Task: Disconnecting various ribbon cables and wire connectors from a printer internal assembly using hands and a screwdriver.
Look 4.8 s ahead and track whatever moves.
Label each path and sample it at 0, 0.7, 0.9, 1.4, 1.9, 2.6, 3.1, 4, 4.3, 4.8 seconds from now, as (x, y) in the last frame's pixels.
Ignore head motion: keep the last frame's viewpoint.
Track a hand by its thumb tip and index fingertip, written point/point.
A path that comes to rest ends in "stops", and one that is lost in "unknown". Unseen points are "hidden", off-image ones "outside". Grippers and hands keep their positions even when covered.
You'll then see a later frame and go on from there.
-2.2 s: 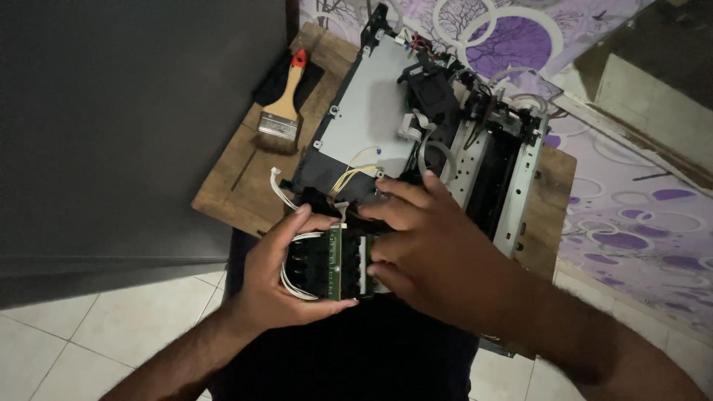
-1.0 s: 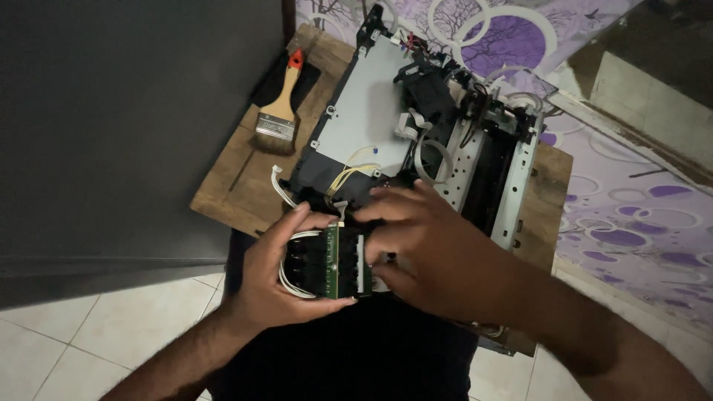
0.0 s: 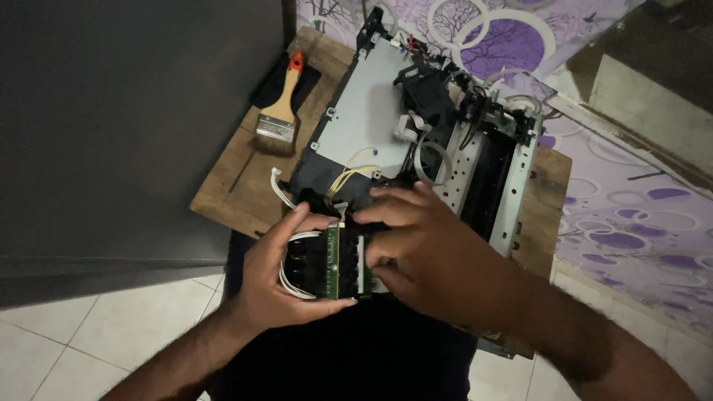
black ink cartridge holder assembly with green circuit boards and white wires: (330, 263) (331, 262) (331, 263) (333, 261) (333, 261) (343, 260) (354, 251) (353, 250) (355, 253) (360, 263)
black and red screwdriver: hidden hidden hidden hidden hidden (516, 305) (525, 287) (649, 316) (622, 296) (495, 310)
left hand: (347, 298)/(303, 207) (347, 297)/(302, 205) (346, 297)/(303, 206) (349, 297)/(304, 202) (349, 297)/(304, 200) (346, 297)/(311, 203) (351, 285)/(323, 194) (350, 290)/(322, 194) (351, 291)/(326, 194) (355, 295)/(342, 210)
right hand: (382, 276)/(383, 279) (380, 272)/(382, 266) (379, 277)/(383, 272) (380, 275)/(382, 263) (380, 276)/(383, 272) (494, 262)/(497, 235) (526, 298)/(549, 253) (683, 326)/(642, 279) (649, 313)/(616, 236) (513, 354)/(456, 283)

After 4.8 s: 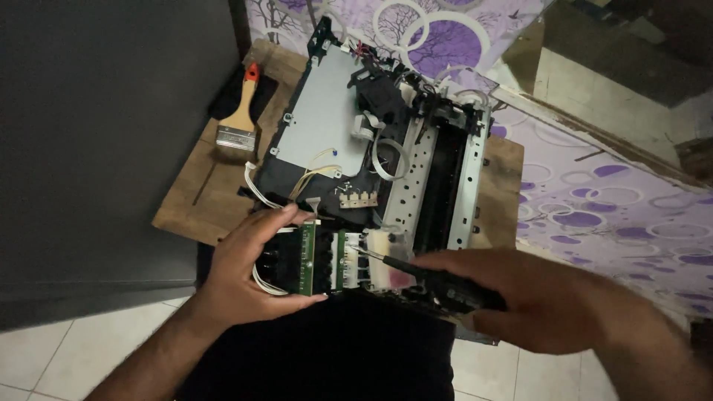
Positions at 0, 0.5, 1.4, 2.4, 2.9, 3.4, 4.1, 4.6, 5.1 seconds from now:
black and red screwdriver: (446, 286) (442, 282) (419, 259) (428, 264) (427, 262) (427, 261) (423, 263) (422, 262) (433, 272)
right hand: (464, 324)/(409, 267) (492, 304)/(408, 267) (490, 272)/(426, 226) (451, 294)/(452, 259) (450, 274)/(437, 248) (443, 281)/(444, 263) (467, 285)/(408, 261) (480, 288)/(403, 267) (459, 294)/(402, 272)

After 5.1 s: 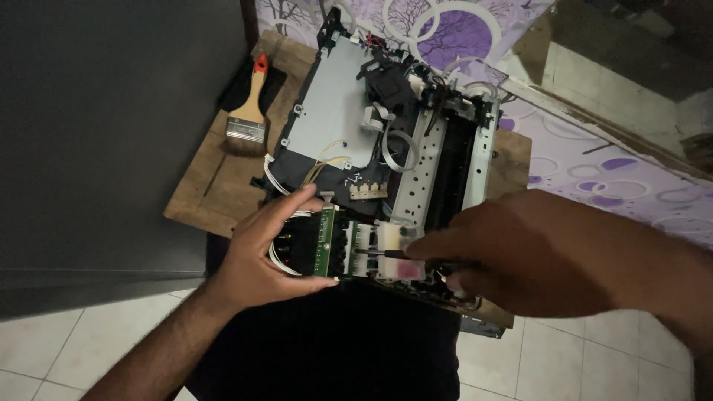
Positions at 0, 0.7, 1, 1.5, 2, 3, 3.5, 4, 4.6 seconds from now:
black ink cartridge holder assembly with green circuit boards and white wires: (331, 245) (334, 244) (337, 245) (337, 245) (338, 242) (338, 222) (337, 222) (334, 223) (333, 208)
black and red screwdriver: (443, 263) (456, 275) (442, 252) (448, 267) (468, 256) (496, 266) (488, 268) (490, 268) (491, 278)
left hand: (329, 280)/(312, 189) (330, 280)/(315, 190) (333, 279)/(316, 190) (334, 279)/(318, 189) (333, 279)/(322, 190) (326, 274)/(325, 146) (328, 269)/(335, 150) (327, 278)/(329, 153) (329, 257)/(320, 142)
right hand: (469, 285)/(412, 263) (472, 308)/(399, 258) (474, 283)/(413, 247) (463, 286)/(410, 261) (463, 268)/(413, 252) (482, 269)/(500, 239) (471, 270)/(496, 241) (475, 275)/(505, 233) (386, 324)/(374, 262)

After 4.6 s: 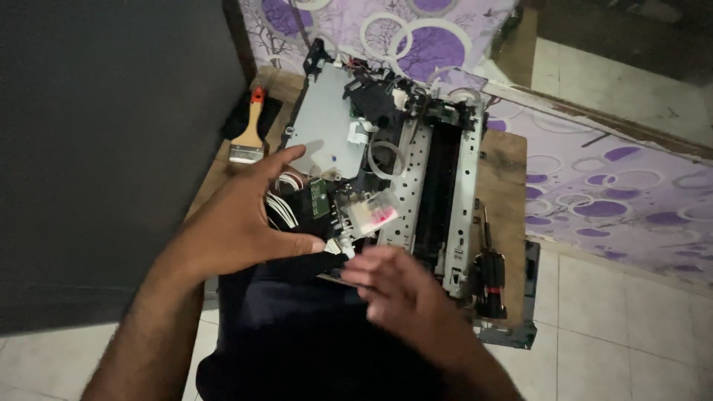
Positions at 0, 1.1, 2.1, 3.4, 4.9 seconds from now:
black ink cartridge holder assembly with green circuit boards and white wires: (315, 208) (314, 201) (303, 203) (295, 197) (304, 194)
left hand: (314, 252)/(300, 151) (301, 249)/(264, 184) (300, 215)/(288, 193) (271, 212)/(226, 154) (295, 196)/(272, 137)
right hand: (370, 312)/(362, 257) (339, 238)/(333, 212) (370, 206)/(344, 194) (311, 255)/(330, 212) (339, 267)/(324, 228)

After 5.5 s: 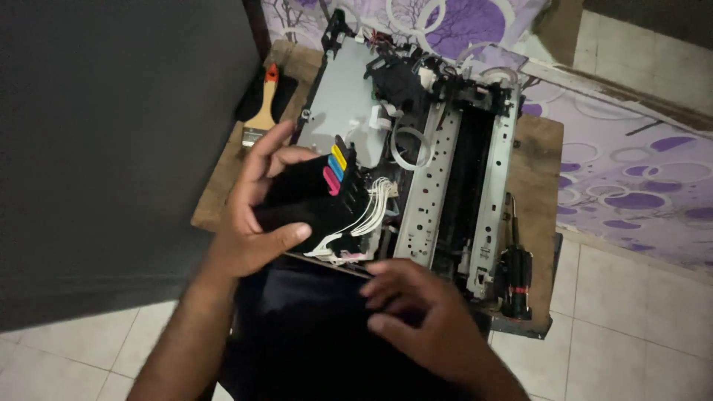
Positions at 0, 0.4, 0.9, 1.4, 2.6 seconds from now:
black ink cartridge holder assembly with green circuit boards and white wires: (317, 203) (323, 222) (325, 218) (310, 212) (323, 199)
left hand: (310, 232)/(290, 127) (315, 258)/(318, 162) (335, 294)/(287, 157) (316, 249)/(299, 163) (317, 229)/(303, 151)
right hand: (378, 327)/(369, 271) (327, 274)/(393, 186) (332, 257)/(422, 193) (373, 287)/(375, 206) (365, 178)/(372, 168)

